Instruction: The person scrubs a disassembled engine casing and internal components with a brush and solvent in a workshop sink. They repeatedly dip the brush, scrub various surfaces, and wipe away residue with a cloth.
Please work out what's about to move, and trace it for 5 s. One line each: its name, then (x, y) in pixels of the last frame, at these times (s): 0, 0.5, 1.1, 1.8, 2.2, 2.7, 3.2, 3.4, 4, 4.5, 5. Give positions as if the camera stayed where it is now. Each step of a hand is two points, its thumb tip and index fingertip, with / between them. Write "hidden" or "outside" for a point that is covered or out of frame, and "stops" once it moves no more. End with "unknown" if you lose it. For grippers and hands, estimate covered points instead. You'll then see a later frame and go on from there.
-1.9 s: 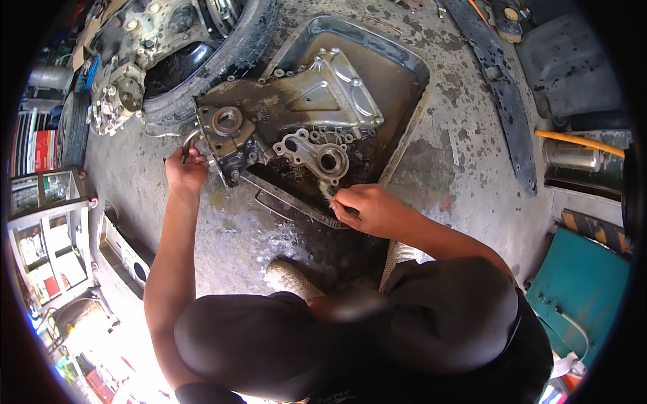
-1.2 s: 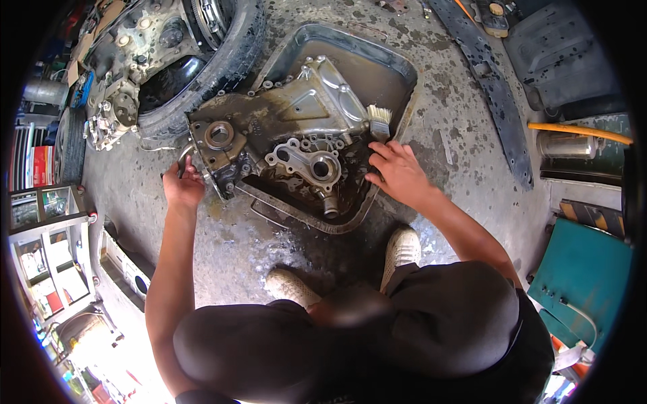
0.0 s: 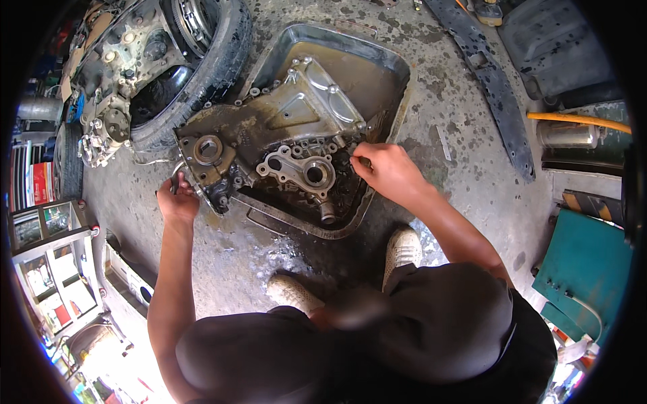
metal engine timing cover: (266, 133) (264, 133) (266, 133) (272, 126) (272, 124) (268, 128) (257, 118) (269, 117) (275, 104) (260, 101) (260, 133)
wooden-handled paintbrush: (361, 155) (326, 147) (372, 128) (337, 109) (371, 145) (365, 100) (346, 109) (390, 75) (392, 82) (375, 100) (328, 122)
left hand: (170, 178)/(178, 172) (169, 179)/(176, 172) (166, 178)/(172, 171) (161, 167)/(170, 158) (155, 166)/(164, 158) (146, 172)/(154, 165) (135, 136)/(143, 128) (153, 76)/(161, 69) (205, 2)/outside (161, 62)/(165, 48) (154, 189)/(162, 180)
right hand: (358, 165)/(361, 164) (329, 160)/(326, 154) (359, 154)/(363, 151) (338, 109)/(338, 108) (372, 142)/(376, 147) (364, 99)/(361, 95) (345, 108)/(338, 106) (384, 68)/(377, 72) (377, 79)/(375, 83) (364, 99)/(365, 95) (333, 122)/(330, 121)

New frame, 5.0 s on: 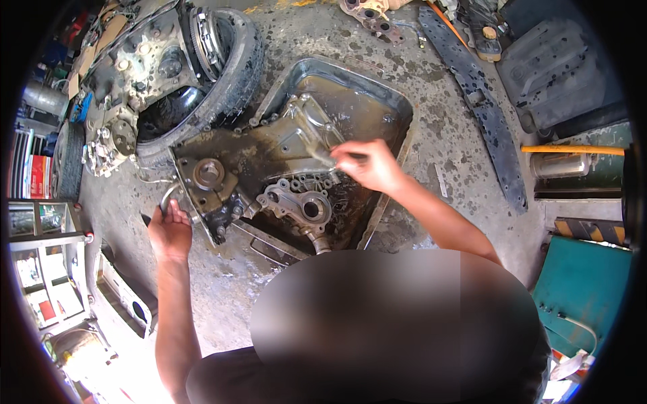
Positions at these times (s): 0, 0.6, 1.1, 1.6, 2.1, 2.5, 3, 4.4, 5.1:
wooden-handled paintbrush: (334, 159) (309, 138) (335, 132) (307, 106) (360, 111) (351, 152) (369, 151) (350, 124) (272, 264)
left hand: (157, 208)/(166, 200) (161, 217)/(169, 209) (177, 222)/(185, 215) (177, 222)/(184, 216) (176, 221)/(184, 214) (175, 218)/(182, 212) (175, 220)/(181, 213) (181, 214)/(186, 211) (182, 208)/(189, 203)
right hand: (339, 159)/(336, 158) (313, 151)/(312, 153) (339, 136)/(334, 131) (305, 103)/(301, 106) (353, 113)/(353, 111) (358, 165)/(357, 164) (376, 160)/(372, 156) (350, 124)/(347, 119) (277, 269)/(274, 266)

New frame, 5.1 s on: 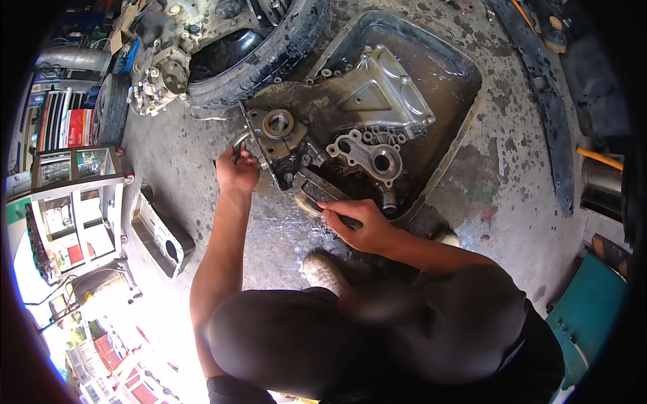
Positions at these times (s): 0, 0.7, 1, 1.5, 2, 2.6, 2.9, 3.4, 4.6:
metal engine timing cover: (330, 114) (330, 113) (327, 114) (327, 114) (328, 112) (327, 115) (329, 117) (333, 116) (338, 125)
wooden-handled paintbrush: (323, 210) (301, 191) (303, 198) (288, 187) (447, 103) (327, 193) (326, 196) (450, 104) (201, 112)
right hand: (329, 215)/(325, 213) (316, 215)/(308, 197) (315, 220)/(312, 214) (311, 221)/(320, 222) (433, 114)/(438, 115) (333, 207)/(329, 200) (327, 211)/(329, 208) (458, 110)/(453, 110) (205, 125)/(211, 121)

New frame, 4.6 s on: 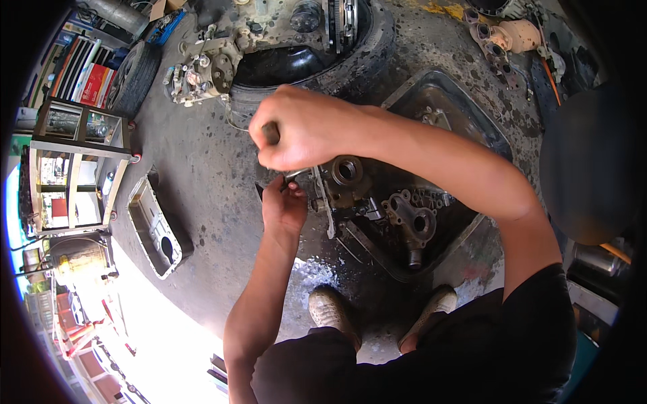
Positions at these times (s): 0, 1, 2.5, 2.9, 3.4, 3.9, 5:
metal engine timing cover: (384, 177) (388, 169) (378, 165) (381, 162) (467, 112) (399, 98) (329, 127)
wooden-handled paintbrush: (271, 134) (336, 125) (486, 138) (477, 162) (471, 122) (428, 6) (482, 160)
left hand: (281, 174)/(284, 172) (279, 173)/(285, 173) (273, 172)/(285, 172) (266, 178)/(274, 178) (373, 159)/(385, 158) (376, 195)/(385, 197) (192, 83)/(186, 49)
right hand: (273, 151)/(280, 148) (334, 128)/(335, 129) (457, 108)/(456, 112) (444, 121)/(444, 123) (552, 45)/(560, 37) (437, 15)/outside (477, 150)/(478, 154)

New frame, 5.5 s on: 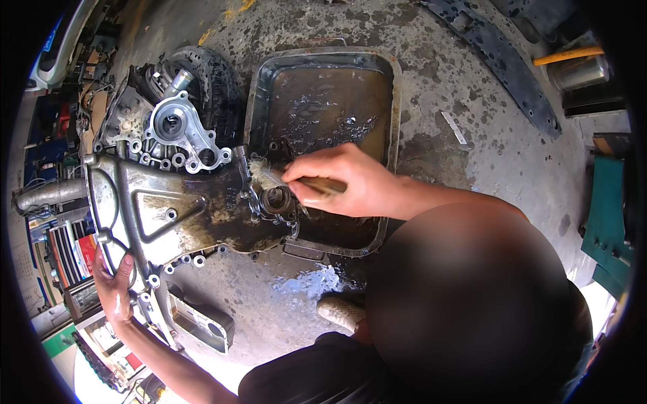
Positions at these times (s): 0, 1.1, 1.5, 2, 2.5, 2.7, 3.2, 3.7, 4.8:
wooden-handled paintbrush: (284, 179) (329, 204) (332, 145) (293, 161) (280, 164) (317, 106) (310, 158) (275, 165) (255, 192)
right hand: (299, 195)/(291, 186) (332, 203)/(332, 200) (325, 141)/(331, 140) (295, 163)/(296, 161) (283, 175)/(279, 171) (318, 116)/(315, 113) (319, 172)/(308, 169) (286, 179)/(274, 180) (278, 211)/(267, 212)

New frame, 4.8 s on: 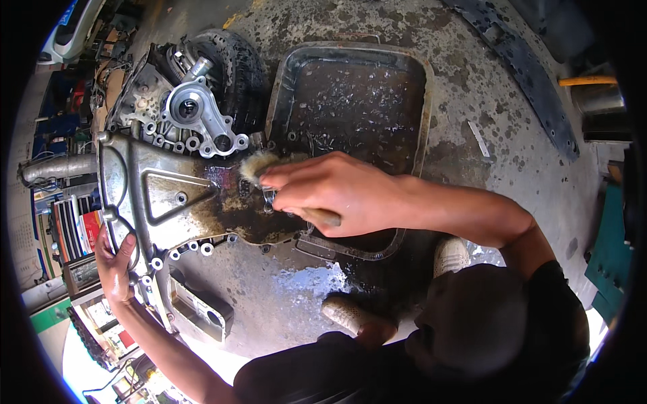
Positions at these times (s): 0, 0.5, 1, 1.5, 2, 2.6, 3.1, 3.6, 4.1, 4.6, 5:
metal engine timing cover: (209, 194) (215, 189) stops
wooden-handled paintbrush: (278, 184) (314, 134) (379, 100) (273, 140) (265, 119) (279, 161) (316, 109) (270, 208) (295, 228) (309, 237) (284, 242)
left hand: (127, 237)/(111, 219) (132, 229)/(119, 209) (130, 230)/(116, 211) (131, 229)/(118, 206) (133, 226)/(121, 203) (134, 226)/(120, 203) (130, 225)/(119, 201) (129, 224)/(120, 201) (130, 217)/(122, 196) (126, 227)/(116, 203) (129, 228)/(120, 204)
right hand: (301, 206)/(289, 206) (321, 157)/(314, 158) (368, 109)/(374, 106) (296, 153)/(277, 158) (279, 122)/(269, 127) (294, 176)/(284, 180) (318, 112)/(312, 109) (274, 215)/(267, 207) (305, 239)/(290, 235) (315, 251)/(301, 244) (295, 252)/(280, 250)

